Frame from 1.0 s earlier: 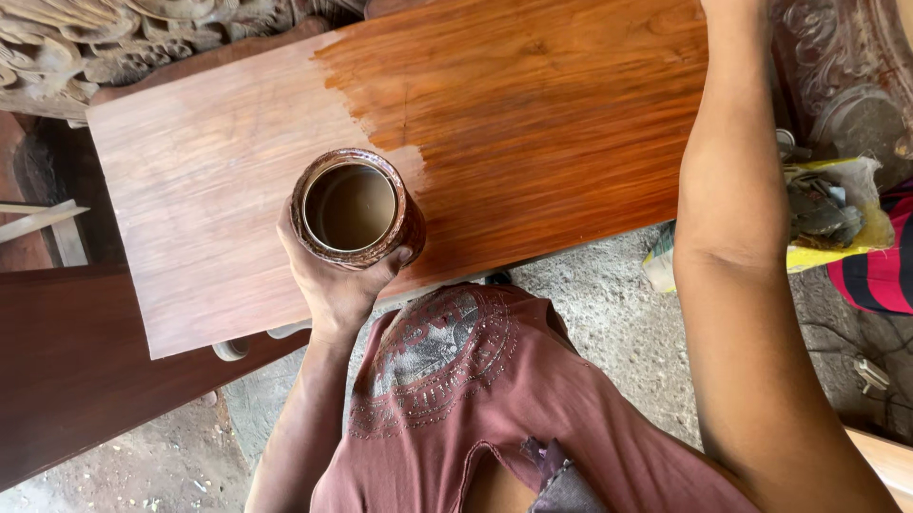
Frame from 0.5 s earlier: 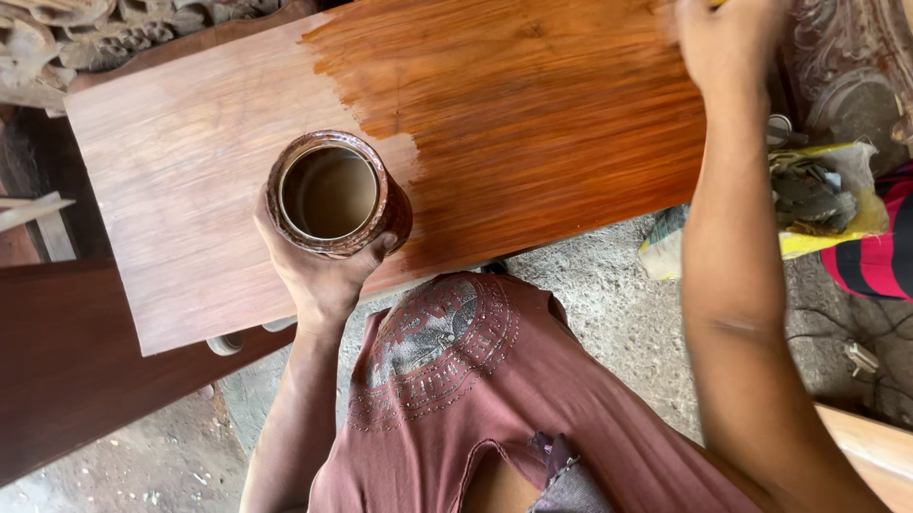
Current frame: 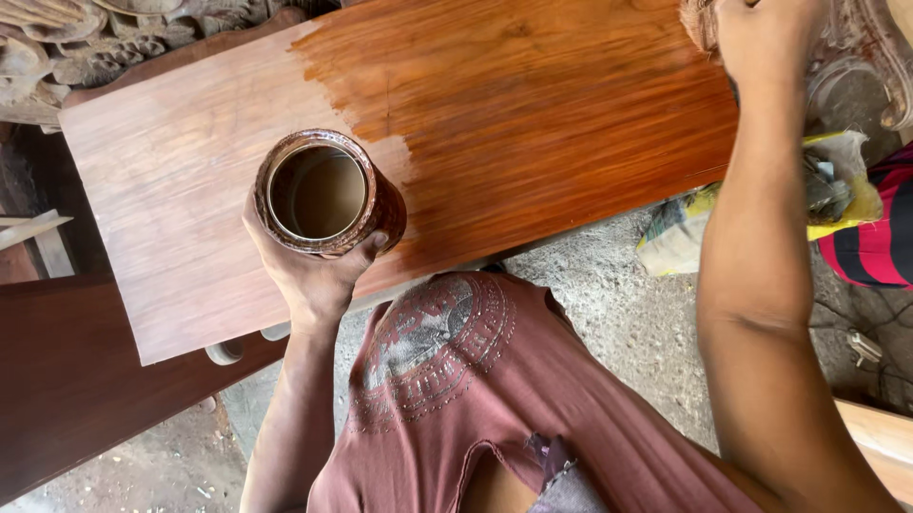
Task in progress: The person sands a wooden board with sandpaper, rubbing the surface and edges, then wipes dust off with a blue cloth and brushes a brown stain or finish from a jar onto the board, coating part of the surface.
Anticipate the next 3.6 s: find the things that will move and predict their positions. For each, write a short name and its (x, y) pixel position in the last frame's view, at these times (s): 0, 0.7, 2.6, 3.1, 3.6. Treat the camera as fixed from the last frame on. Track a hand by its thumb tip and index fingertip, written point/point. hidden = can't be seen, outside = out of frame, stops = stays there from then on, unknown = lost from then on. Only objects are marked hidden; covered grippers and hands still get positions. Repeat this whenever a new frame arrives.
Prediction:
round can of brown stain: (325, 195) (315, 207) (295, 226) (252, 237) (227, 253)
paintbrush with yellow and black handle: (719, 22) (768, 51) hidden (600, 139) (155, 289)
left hand: (386, 235)/(272, 181) (377, 246)/(263, 198) (362, 256)/(239, 219) (322, 255)/(197, 238) (272, 291)/(150, 237)

